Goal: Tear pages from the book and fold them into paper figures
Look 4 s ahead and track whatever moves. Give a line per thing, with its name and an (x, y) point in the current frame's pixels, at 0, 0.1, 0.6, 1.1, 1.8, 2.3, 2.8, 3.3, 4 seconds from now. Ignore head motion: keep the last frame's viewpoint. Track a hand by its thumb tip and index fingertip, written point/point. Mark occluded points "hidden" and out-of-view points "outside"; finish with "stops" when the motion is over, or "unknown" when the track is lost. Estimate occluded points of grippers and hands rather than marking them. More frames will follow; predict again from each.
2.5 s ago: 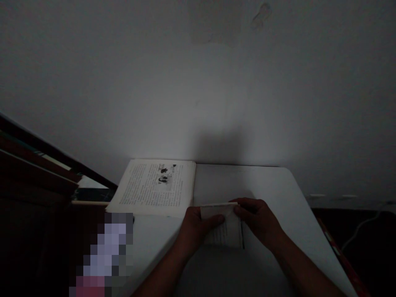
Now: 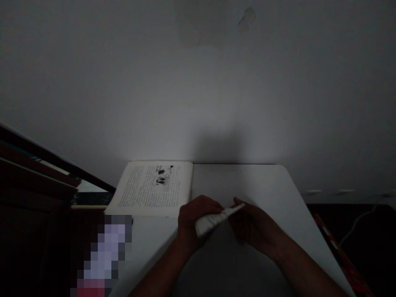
folded printed book page: (217, 219) (206, 197) (210, 198) (210, 202) (221, 205) (219, 212) (221, 218) (220, 234) (223, 241)
left hand: (224, 217)/(223, 215) (219, 207)/(217, 201) (221, 208)/(217, 200) (213, 202)/(211, 199) (206, 197)/(211, 195) (216, 209)/(219, 203) (218, 224)/(222, 214) (222, 229)/(227, 226) (225, 234)/(238, 228)
right hand: (234, 200)/(230, 214) (236, 201)/(226, 204) (224, 212)/(229, 223) (225, 211)/(228, 221) (237, 209)/(239, 217) (236, 216)/(241, 226) (237, 220)/(243, 230) (233, 229)/(239, 238) (234, 227)/(238, 234)

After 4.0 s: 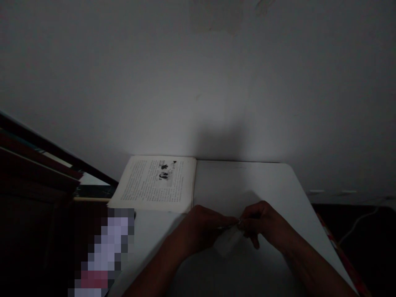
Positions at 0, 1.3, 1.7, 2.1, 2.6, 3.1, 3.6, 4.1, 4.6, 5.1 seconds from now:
folded printed book page: (227, 238) (226, 219) (227, 218) (225, 198) (224, 200) (231, 206) (229, 206) (227, 203) (227, 203) (229, 207)
left hand: (230, 231)/(243, 225) (224, 214)/(217, 206) (226, 213)/(214, 204) (232, 217)/(233, 215) (228, 211)/(230, 212) (229, 220)/(230, 221) (222, 220)/(222, 225) (220, 215)/(216, 218) (222, 217)/(216, 218) (227, 228)/(222, 226)
right hand: (239, 224)/(243, 231) (237, 215)/(243, 228) (237, 215)/(243, 227) (237, 206)/(240, 215) (237, 210)/(239, 218) (244, 223)/(238, 224) (240, 222)/(237, 225) (239, 215)/(239, 218) (239, 220)/(236, 221) (239, 232)/(234, 229)

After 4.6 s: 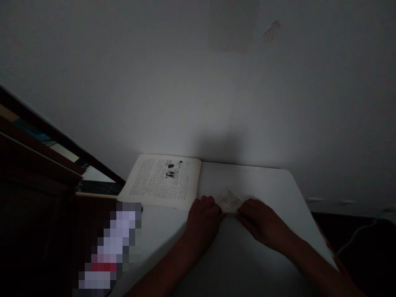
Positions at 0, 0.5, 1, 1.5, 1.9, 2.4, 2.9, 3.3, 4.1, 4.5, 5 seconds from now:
folded printed book page: (230, 202) (231, 206) (231, 206) (230, 206) (231, 207) (232, 207) (234, 208) (235, 208) (237, 207) stops
left hand: (224, 214)/(219, 216) (229, 225)/(223, 223) (230, 227)/(229, 223) (226, 228)/(228, 222) (225, 226)/(226, 223) (226, 226)/(230, 211) (232, 228)/(231, 200) (230, 215)/(232, 194) (234, 206)/(232, 189) (235, 207)/(232, 191) (236, 206)/(230, 186)
right hand: (240, 218)/(237, 219) (240, 229)/(236, 226) (240, 229)/(236, 222) (243, 229)/(236, 223) (241, 228)/(236, 221) (241, 226)/(236, 222) (240, 226)/(236, 222) (241, 226)/(237, 224) (240, 225)/(238, 225) (240, 225)/(235, 217) (247, 208)/(246, 201)

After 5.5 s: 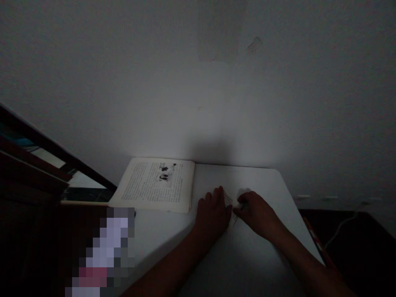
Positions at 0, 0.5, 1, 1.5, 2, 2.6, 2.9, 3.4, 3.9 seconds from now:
right hand: (237, 208)/(239, 202) (237, 206)/(236, 204) (241, 206)/(236, 206) (240, 208)/(236, 209) (236, 204)/(237, 211) (235, 202)/(233, 205) (228, 191)/(231, 196) (233, 193)/(235, 199) (241, 197)/(242, 201)

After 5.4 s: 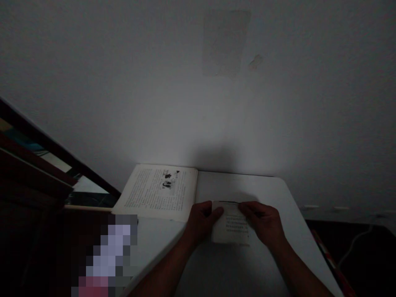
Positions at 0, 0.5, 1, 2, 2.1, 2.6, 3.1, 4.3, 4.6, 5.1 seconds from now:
folded printed book page: (230, 223) (229, 225) (227, 217) (231, 202) (231, 201) (225, 205) (224, 206) (233, 216) (235, 216) (230, 212)
left hand: (223, 210)/(224, 211) (221, 209)/(217, 220) (216, 204)/(209, 219) (230, 213)/(231, 228) (228, 211)/(230, 226) (225, 209)/(234, 229) (226, 209)/(231, 230) (233, 219)/(228, 245) (235, 221)/(229, 245) (230, 215)/(229, 234)
right hand: (240, 206)/(237, 209) (237, 210)/(239, 221) (238, 211)/(233, 212) (234, 212)/(237, 220) (236, 209)/(239, 220) (237, 209)/(237, 221) (238, 209)/(235, 213) (242, 203)/(240, 204) (244, 202)/(240, 200) (243, 203)/(238, 201)

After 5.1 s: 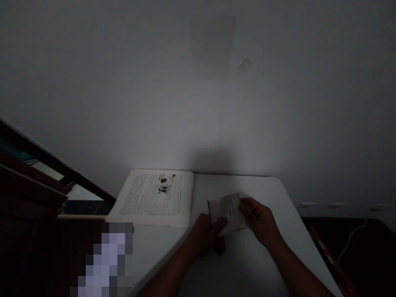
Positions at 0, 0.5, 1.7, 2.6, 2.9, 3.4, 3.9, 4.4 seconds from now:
folded printed book page: (227, 214) (222, 208) (218, 203) (217, 203) (218, 204) (222, 209) (223, 206) (230, 210)
left hand: (227, 218)/(227, 237) (223, 212)/(223, 225) (220, 208)/(222, 222) (220, 208)/(219, 220) (221, 208)/(221, 219) (220, 212)/(222, 228) (215, 206)/(215, 229) (213, 205)/(216, 218)
right hand: (240, 204)/(235, 203) (234, 209)/(233, 212) (227, 219)/(229, 223) (235, 211)/(229, 226) (238, 209)/(232, 224) (239, 207)/(238, 220) (225, 222)/(224, 226) (226, 221)/(222, 214)

